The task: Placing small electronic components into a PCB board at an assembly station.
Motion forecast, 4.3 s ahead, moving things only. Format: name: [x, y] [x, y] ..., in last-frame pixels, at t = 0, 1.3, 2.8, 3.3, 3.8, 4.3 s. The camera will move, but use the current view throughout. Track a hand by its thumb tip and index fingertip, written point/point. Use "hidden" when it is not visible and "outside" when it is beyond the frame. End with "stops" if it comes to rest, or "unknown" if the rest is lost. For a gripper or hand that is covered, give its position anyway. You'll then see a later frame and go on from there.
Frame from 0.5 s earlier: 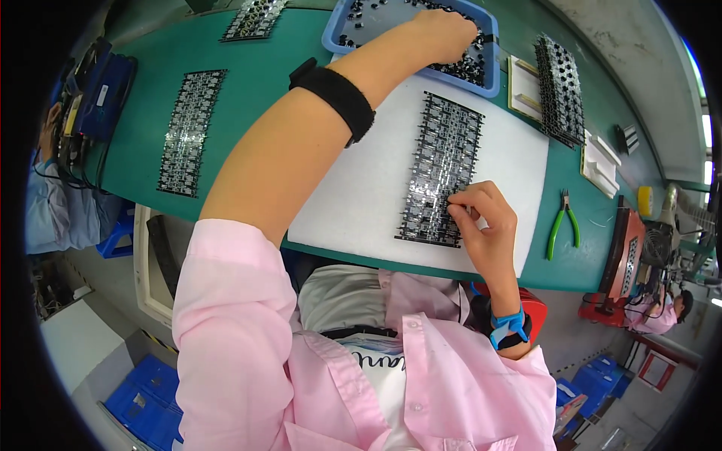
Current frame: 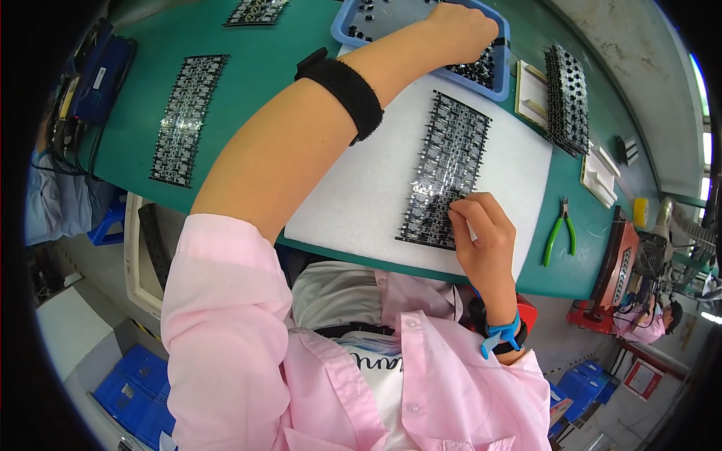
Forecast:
small black electronic component: hidden hidden hidden [498, 233] [476, 215] [457, 200]
left hand: [462, 35]/[460, 31] [420, 190]/[427, 181] [408, 190]/[412, 190] [415, 181]/[423, 177] [419, 186]/[423, 184] [408, 194]/[405, 180]
right hand: [459, 212]/[457, 205] [440, 30]/[434, 26] [499, 51]/[489, 46] [507, 235]/[506, 225] [467, 212]/[466, 209] [464, 203]/[467, 198]

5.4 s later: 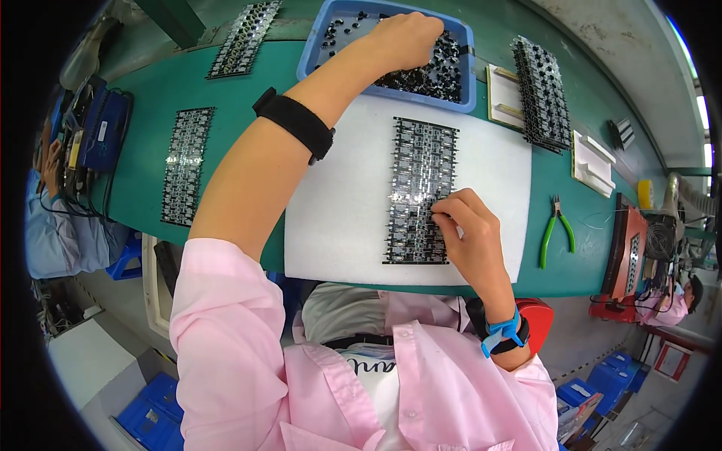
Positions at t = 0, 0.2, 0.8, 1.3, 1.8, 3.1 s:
small black electronic component: hidden hidden [431, 174] [412, 185] [404, 187] [401, 195]
left hand: [421, 43]/[426, 40] [436, 40]/[440, 37] [424, 175]/[423, 176] [409, 187]/[404, 184] [403, 193]/[406, 188] [395, 196]/[400, 189]
right hand: [442, 215]/[439, 208] [442, 216]/[439, 209] [439, 215]/[434, 207] [460, 235]/[459, 225] [459, 238]/[460, 232] [456, 241]/[455, 235]

